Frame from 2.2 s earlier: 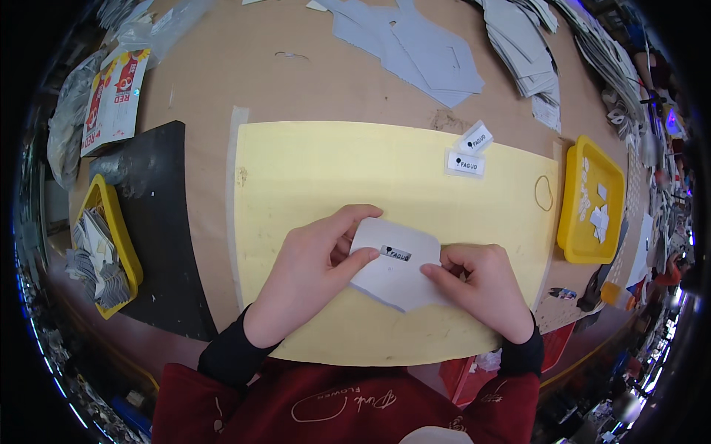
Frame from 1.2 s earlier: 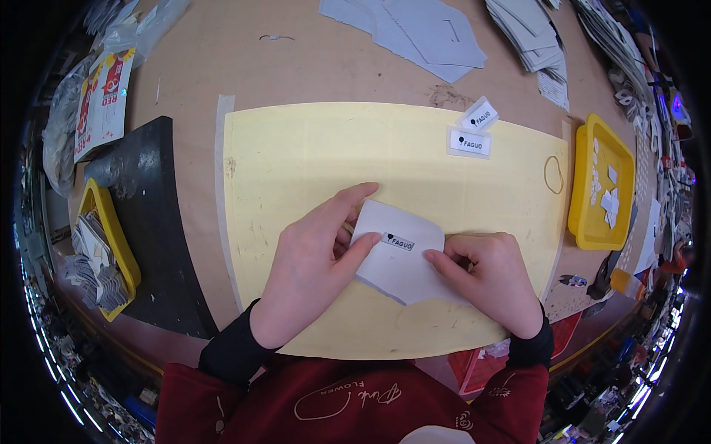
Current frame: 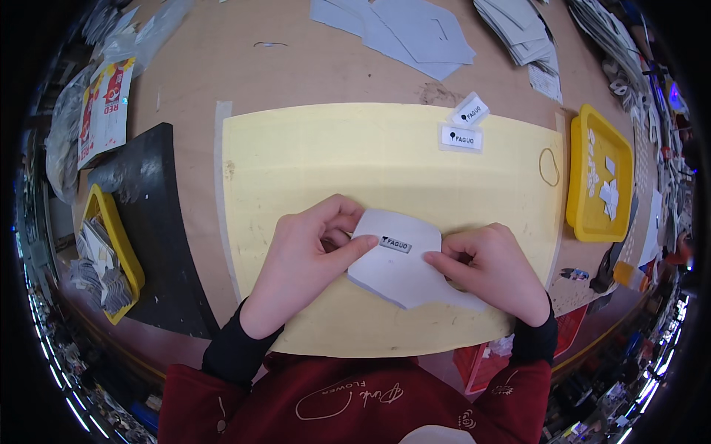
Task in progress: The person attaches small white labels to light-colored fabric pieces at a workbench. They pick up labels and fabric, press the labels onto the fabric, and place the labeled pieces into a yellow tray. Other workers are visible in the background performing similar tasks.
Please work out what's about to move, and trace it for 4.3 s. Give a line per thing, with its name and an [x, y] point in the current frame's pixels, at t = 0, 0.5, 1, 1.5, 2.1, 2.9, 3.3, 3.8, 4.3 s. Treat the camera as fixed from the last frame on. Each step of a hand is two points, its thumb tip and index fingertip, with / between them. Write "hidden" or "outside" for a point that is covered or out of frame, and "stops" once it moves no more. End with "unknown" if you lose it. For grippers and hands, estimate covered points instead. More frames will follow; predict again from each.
white fabric piece with slot: [400, 264] [400, 263] [399, 263] [399, 262] [399, 262] [400, 262] [401, 262] [401, 263] [404, 243]
white FAGUO label: [396, 244] [395, 243] [395, 243] [395, 242] [396, 242] [398, 243] [398, 243] [396, 242] [405, 218]
left hand: [371, 240]/[362, 225] [370, 239]/[363, 224] [374, 238]/[363, 224] [371, 239]/[363, 221] [370, 237]/[362, 212] [364, 251]/[386, 242] [361, 249]/[386, 234] [375, 243]/[379, 218] [370, 241]/[385, 188]
right hand: [432, 256]/[456, 269] [430, 254]/[456, 267] [431, 252]/[455, 267] [431, 254]/[448, 268] [432, 254]/[448, 268] [434, 252]/[449, 266] [433, 250]/[447, 263] [430, 249]/[456, 262] [438, 234]/[453, 265]

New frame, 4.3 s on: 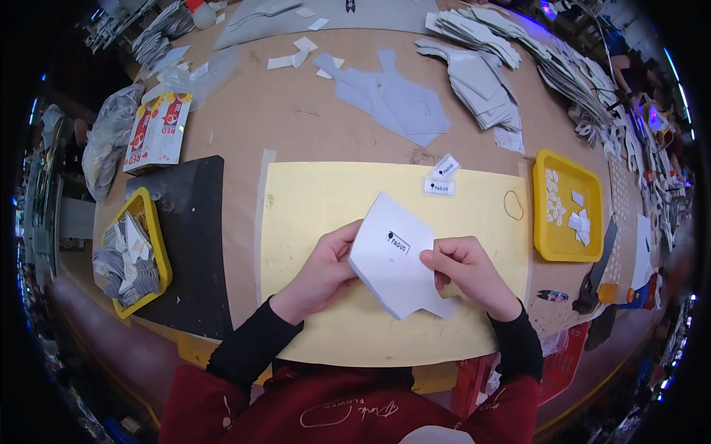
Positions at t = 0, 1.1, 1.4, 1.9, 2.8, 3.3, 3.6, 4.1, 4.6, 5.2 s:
white fabric piece with slot: [397, 261] [390, 252] [389, 254] [371, 255] [514, 179] [511, 183] [511, 183] [509, 170] [550, 119] [402, 94]
white FAGUO label: [398, 242] [391, 230] [387, 232] [362, 234] [356, 210] [374, 228] [367, 236] [374, 211] [379, 146] [362, 143]
pair of white FAGUO labels: [442, 178] [442, 178] [442, 178] [442, 178] [442, 178] [441, 188] [415, 225] hidden hidden hidden
left hand: [372, 255]/[384, 222] [377, 251]/[378, 219] [374, 252]/[372, 213] [347, 230]/[366, 225] [338, 206]/[341, 192] [367, 220]/[371, 219] [363, 210]/[376, 206] [372, 194]/[374, 167] [382, 137]/[381, 116] [355, 130]/[353, 118]
right hand: [422, 253]/[435, 279] [409, 250]/[406, 272] [401, 253]/[400, 274] [400, 247]/[405, 261] [519, 183]/[534, 158] [439, 200]/[440, 171] [407, 240]/[406, 194] [503, 198]/[514, 175] [572, 156]/[571, 144] [408, 122]/[419, 95]

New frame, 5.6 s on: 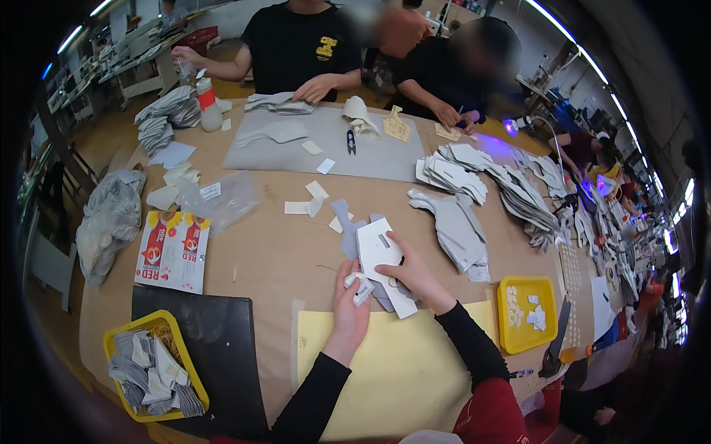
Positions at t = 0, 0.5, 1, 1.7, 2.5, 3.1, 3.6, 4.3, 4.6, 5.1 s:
white fabric piece with slot: [381, 255] [394, 224] [413, 216] stops
white FAGUO label: [359, 287] [360, 290] [373, 289] [371, 292] [358, 289] [359, 291] [362, 290] [364, 291] [369, 291] [375, 281]
thin blue-gray fabric pieces: [353, 241] [383, 248] [392, 210] stops
rubber band: hidden [411, 249] [415, 243] [420, 234] stops
stack of white fabric pieces: [452, 175] [452, 175] [448, 173] [465, 162] [447, 179] stops
stack of light gray fabric pieces: [458, 230] [458, 230] [458, 230] [458, 230] [458, 230] [458, 230] [458, 217] [470, 215] [472, 223] [472, 223]
left hand: [356, 277]/[348, 260] [356, 278]/[347, 260] [371, 280]/[360, 264] [370, 283]/[362, 267] [365, 287]/[353, 262] [363, 284]/[358, 266] [365, 282]/[363, 266] [359, 277]/[363, 265] [361, 273]/[371, 264] [373, 282]/[374, 260]
right hand: [378, 270]/[389, 232] [399, 231]/[408, 191] [438, 192]/[440, 159] [472, 170]/[476, 154] [431, 189]/[441, 169] [450, 243]/[454, 215] [468, 249]/[468, 218] [488, 221]/[485, 205] [427, 271]/[425, 246] [382, 288]/[386, 271]

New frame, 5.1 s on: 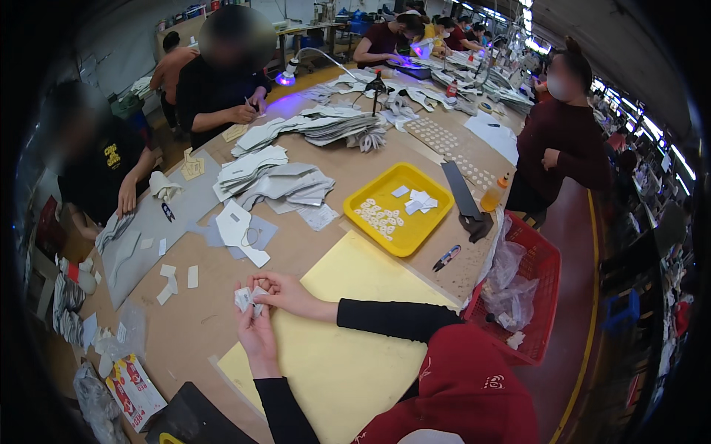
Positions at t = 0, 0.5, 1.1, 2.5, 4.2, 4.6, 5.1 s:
white FAGUO label: [249, 299] [244, 302] [252, 304] [261, 288] [260, 299] [266, 298] [233, 243]
left hand: [246, 301]/[238, 283] [231, 304]/[234, 290] [256, 297]/[258, 284] [259, 293]/[259, 287] [253, 300]/[256, 291] [268, 299]/[269, 290] [258, 296]/[256, 285]
right hand: [256, 299]/[250, 283] [253, 292]/[247, 283] [263, 299]/[260, 297] [269, 287]/[265, 274] [277, 288]/[270, 279] [275, 290]/[271, 288] [250, 233]/[244, 229]

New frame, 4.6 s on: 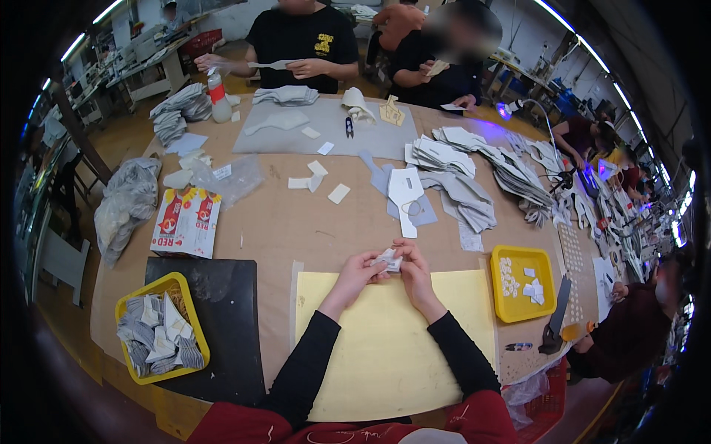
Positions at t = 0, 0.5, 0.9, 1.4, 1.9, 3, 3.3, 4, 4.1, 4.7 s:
white fabric piece with slot: [405, 192] [405, 192] [405, 192] [405, 192] [405, 192] [416, 135] [396, 147] stops
white FAGUO label: [388, 261] [408, 202] [445, 108] [421, 109] [377, 146] [377, 146] [377, 146] hidden hidden hidden
rubber band: [412, 208] [412, 208] [412, 208] [412, 208] [412, 208] [415, 155] hidden hidden hidden hidden
clear plastic bag: [231, 180] [231, 180] [231, 180] [231, 180] [231, 180] [231, 180] [231, 180] [231, 180] [232, 179] [259, 187]
left hand: [384, 262]/[388, 256] [376, 252]/[379, 243] [379, 256]/[383, 251] [383, 260]/[387, 256] [384, 260]/[388, 256] [386, 259]/[390, 255] [389, 261]/[393, 255] [387, 267]/[387, 260] [386, 268]/[387, 263] [391, 271]/[391, 270]
right hand: [398, 262]/[396, 257] [419, 206]/[417, 199] [460, 112]/[448, 110] [440, 108]/[427, 113] [403, 129]/[396, 142] [425, 139]/[428, 135] [408, 139]/[421, 123] [272, 183]/[268, 161] [270, 200]/[263, 181] [294, 152]/[295, 153]

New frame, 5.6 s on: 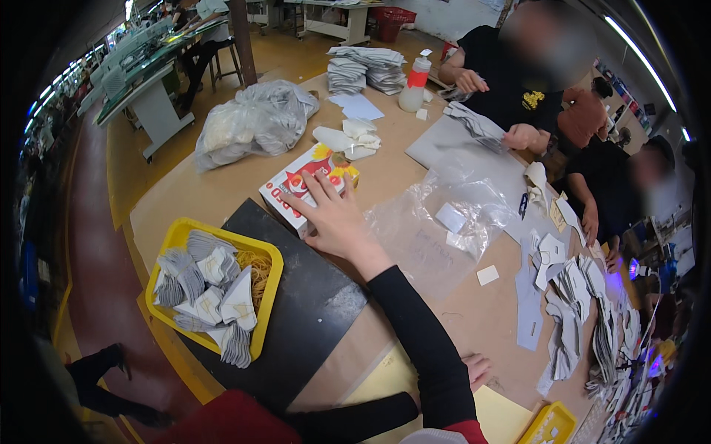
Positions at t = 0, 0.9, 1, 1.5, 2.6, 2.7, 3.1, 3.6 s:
red and white carton box: [308, 189] [305, 177] [302, 176] [301, 173] [316, 209] [308, 203] [313, 207] [317, 173]
left hand: [481, 379]/[487, 368] [480, 389]/[490, 381] [480, 389]/[492, 381] [484, 393]/[497, 385] [486, 416]/[500, 409] [482, 413]/[496, 406] [475, 394]/[489, 387] [476, 397]/[492, 387]
right hand: [311, 232]/[284, 193] [326, 212]/[347, 181] [329, 209]/[327, 172] [327, 215]/[306, 185] [344, 201]/[338, 180] [335, 252]/[307, 215] [332, 250]/[323, 195] [404, 181]/[410, 158]

